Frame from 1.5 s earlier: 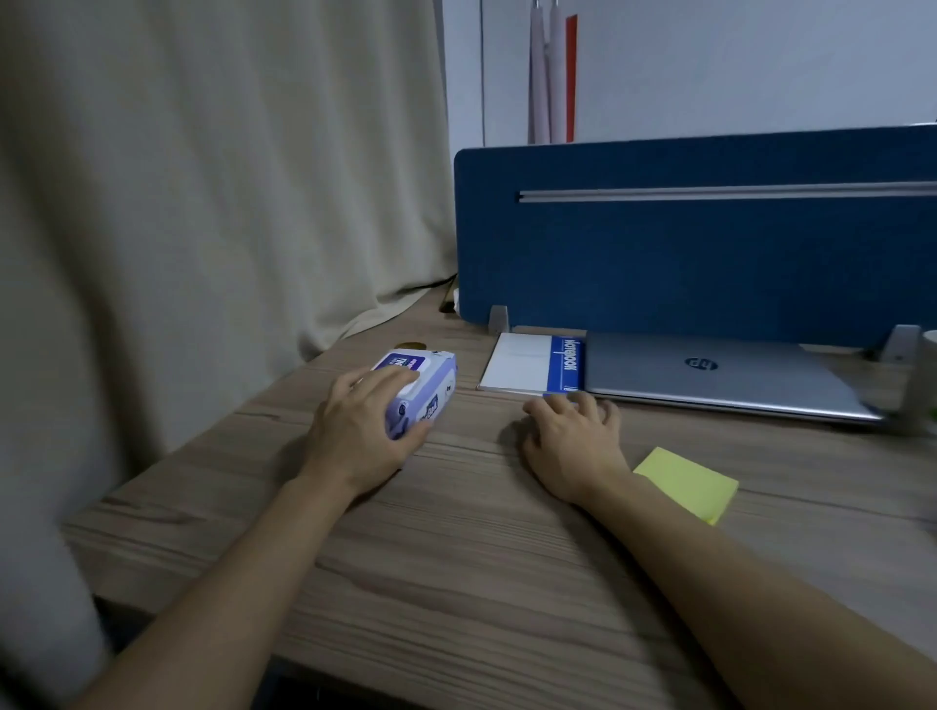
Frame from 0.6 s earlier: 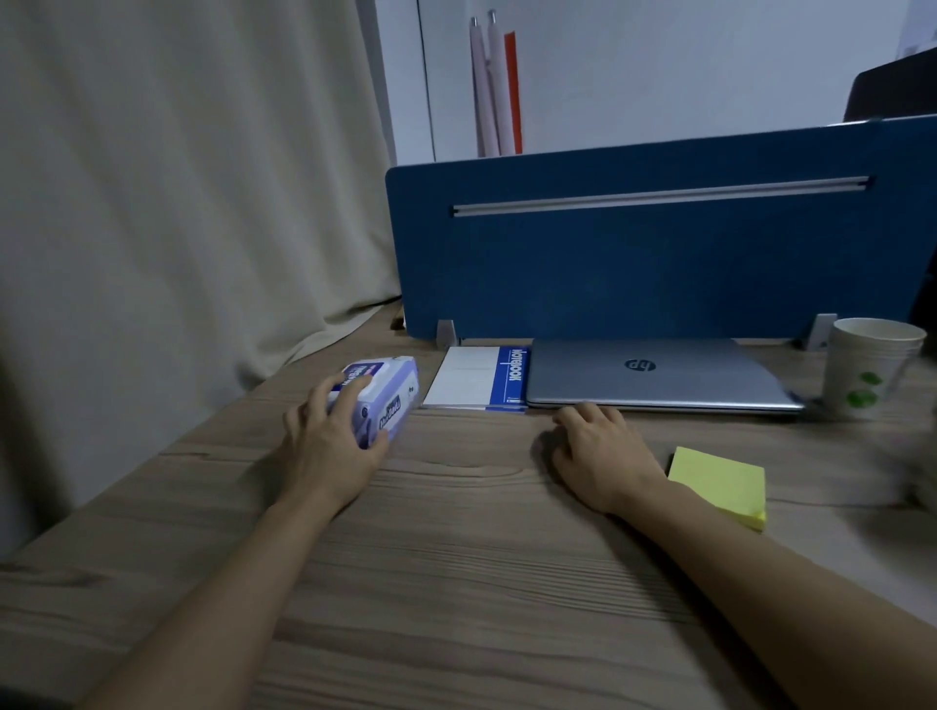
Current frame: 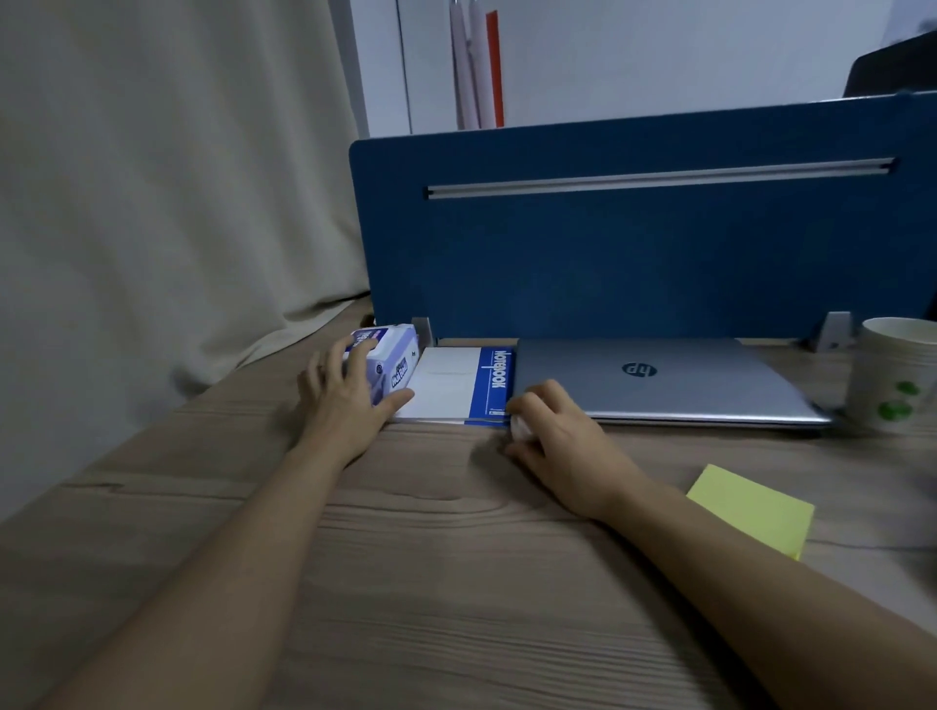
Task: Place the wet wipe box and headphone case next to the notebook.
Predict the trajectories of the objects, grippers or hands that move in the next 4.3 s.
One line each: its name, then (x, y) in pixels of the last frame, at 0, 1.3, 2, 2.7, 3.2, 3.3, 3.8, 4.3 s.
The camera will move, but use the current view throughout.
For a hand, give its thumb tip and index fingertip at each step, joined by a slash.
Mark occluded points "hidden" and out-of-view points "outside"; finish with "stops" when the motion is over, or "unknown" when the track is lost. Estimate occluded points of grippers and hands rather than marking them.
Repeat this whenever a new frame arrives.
white earphone case: (520, 427) (473, 383) (466, 369) stops
yellow sticky note pad: (753, 512) (753, 512) (753, 512) (739, 515) (615, 493) (578, 487) (474, 412) (460, 405)
left hand: (405, 389)/(364, 342) (427, 396)/(386, 326) (458, 441)/(432, 360) (557, 570)/(525, 457) (491, 529)/(472, 446) (475, 509)/(459, 436) (447, 455)/(450, 415) (435, 428)/(424, 389)
right hand: (509, 446)/(509, 410) (486, 386)/(484, 380) (515, 423)/(519, 400) (754, 557)/(799, 508) (633, 532)/(655, 477) (597, 527)/(611, 464) (492, 454)/(502, 396) (475, 419)/(494, 399)

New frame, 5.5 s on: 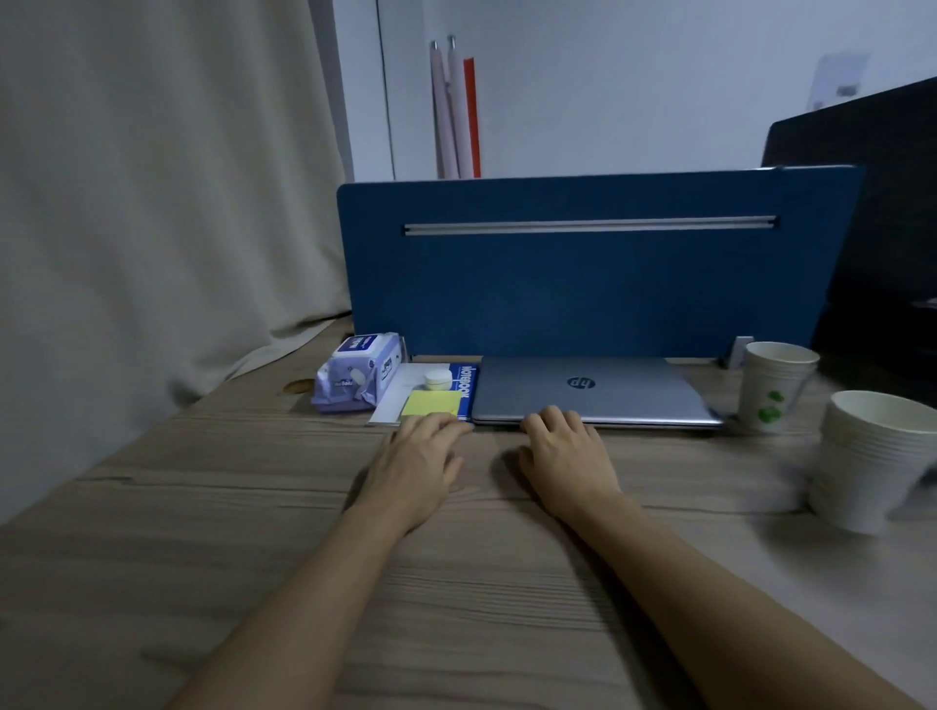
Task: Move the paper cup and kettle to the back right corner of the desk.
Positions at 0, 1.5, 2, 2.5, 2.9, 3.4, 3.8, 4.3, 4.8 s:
stack of white paper cups: (871, 460) (821, 385) (803, 312) (806, 311) (798, 311) (781, 329) (756, 352) (715, 336) (697, 324)
stack of white paper cups with green print: (773, 386) (773, 386) (773, 386) (773, 386) (773, 386) (765, 395) (750, 388) (709, 370) (692, 355)
left hand: (459, 453)/(469, 418) (823, 467)/(783, 384) (780, 386)/(779, 320) (774, 380)/(787, 321) (767, 381)/(794, 337) (742, 394)/(743, 341) (691, 405)/(691, 379) (700, 414)/(671, 387) (701, 417)/(670, 388)
right hand: (521, 444)/(526, 428) (814, 435)/(833, 393) (798, 357)/(843, 322) (799, 357)/(832, 329) (794, 355)/(824, 328) (792, 363)/(808, 341) (751, 398)/(783, 377) (711, 379)/(726, 379) (691, 364)/(707, 369)

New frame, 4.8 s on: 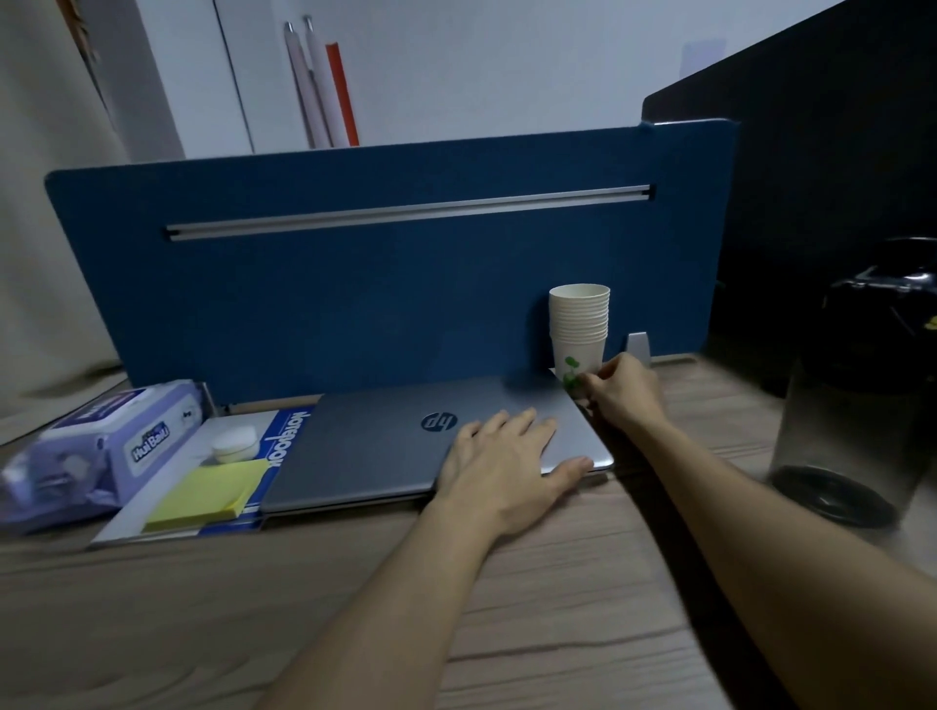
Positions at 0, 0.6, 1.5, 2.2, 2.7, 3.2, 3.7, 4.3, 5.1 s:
dark translucent water bottle: (864, 392) (864, 392) (810, 377) (674, 327) (642, 315) stops
left hand: (584, 458)/(550, 414) (561, 477)/(537, 424) (422, 505)/(411, 449) (433, 480)/(417, 433) (421, 457)/(417, 427) (285, 473)/(274, 439) (216, 512)/(206, 475) (222, 520)/(195, 469) (240, 484)/(221, 447)
right hand: (578, 375)/(598, 378) (635, 431)/(641, 434) (781, 456)/(846, 431) (660, 396)/(701, 378) (627, 378)/(669, 363) (624, 403)/(643, 395) (508, 445)/(536, 413) (426, 448)/(450, 422) (423, 455)/(448, 434)

